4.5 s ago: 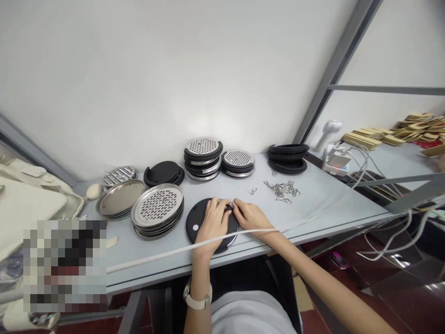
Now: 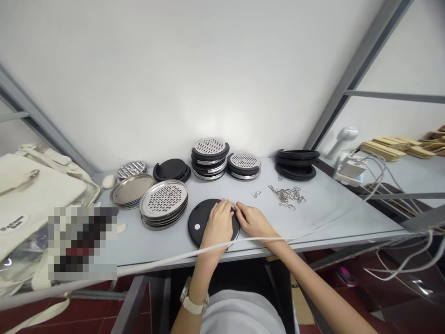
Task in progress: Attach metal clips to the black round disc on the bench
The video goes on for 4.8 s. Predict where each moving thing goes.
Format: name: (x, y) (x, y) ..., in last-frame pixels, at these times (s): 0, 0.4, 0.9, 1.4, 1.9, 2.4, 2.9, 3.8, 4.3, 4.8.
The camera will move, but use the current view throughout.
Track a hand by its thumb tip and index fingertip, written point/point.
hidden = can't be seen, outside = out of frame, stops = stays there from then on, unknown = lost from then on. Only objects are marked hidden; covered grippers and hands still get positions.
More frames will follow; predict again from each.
right hand: (236, 208)/(235, 213) (236, 209)/(233, 214) (236, 210)/(235, 217) (237, 210)/(236, 216) (237, 210)/(236, 217) (237, 210)/(236, 217) (237, 211)/(238, 217) (238, 210)/(243, 218) (237, 209)/(240, 218) (237, 212)/(239, 220)

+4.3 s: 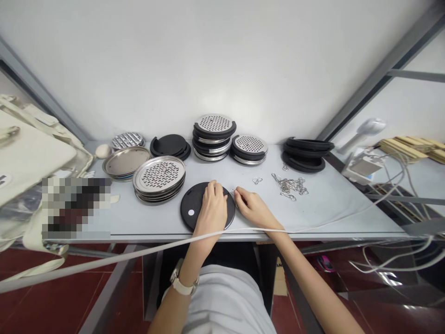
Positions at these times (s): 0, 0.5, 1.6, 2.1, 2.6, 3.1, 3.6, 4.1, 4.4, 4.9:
left hand: (225, 197)/(228, 193) (228, 201)/(234, 193) (228, 198)/(236, 190) (223, 195)/(232, 186) (226, 197)/(233, 187) (228, 200)/(236, 190) stops

